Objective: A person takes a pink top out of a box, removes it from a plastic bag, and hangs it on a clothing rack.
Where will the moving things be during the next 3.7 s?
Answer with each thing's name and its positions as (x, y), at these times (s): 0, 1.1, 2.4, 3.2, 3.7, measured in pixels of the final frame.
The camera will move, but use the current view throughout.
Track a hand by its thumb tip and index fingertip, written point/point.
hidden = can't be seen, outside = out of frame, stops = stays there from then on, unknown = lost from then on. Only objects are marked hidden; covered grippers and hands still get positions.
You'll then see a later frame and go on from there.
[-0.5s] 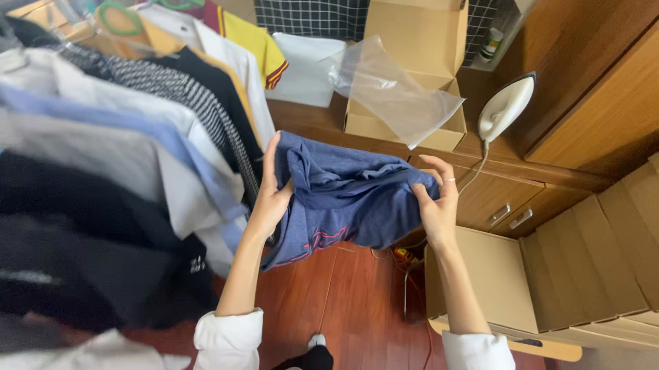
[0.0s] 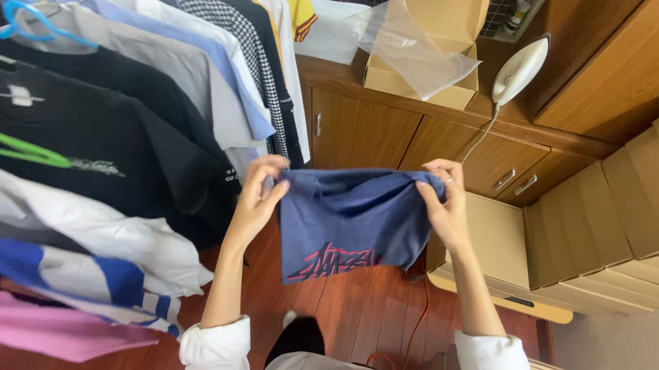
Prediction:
navy T-shirt with pink logo: (352, 224) outside (24, 293) (41, 303) (130, 337)
green plastic hanger: (23, 152) (23, 152) outside outside (100, 149)
left hand: (287, 183)/(282, 181) outside outside outside (5, 216)/(61, 227)
right hand: (423, 183)/(422, 181) (280, 361)/(288, 351) (89, 141)/(105, 140) (158, 162)/(168, 164) (269, 218)/(263, 221)

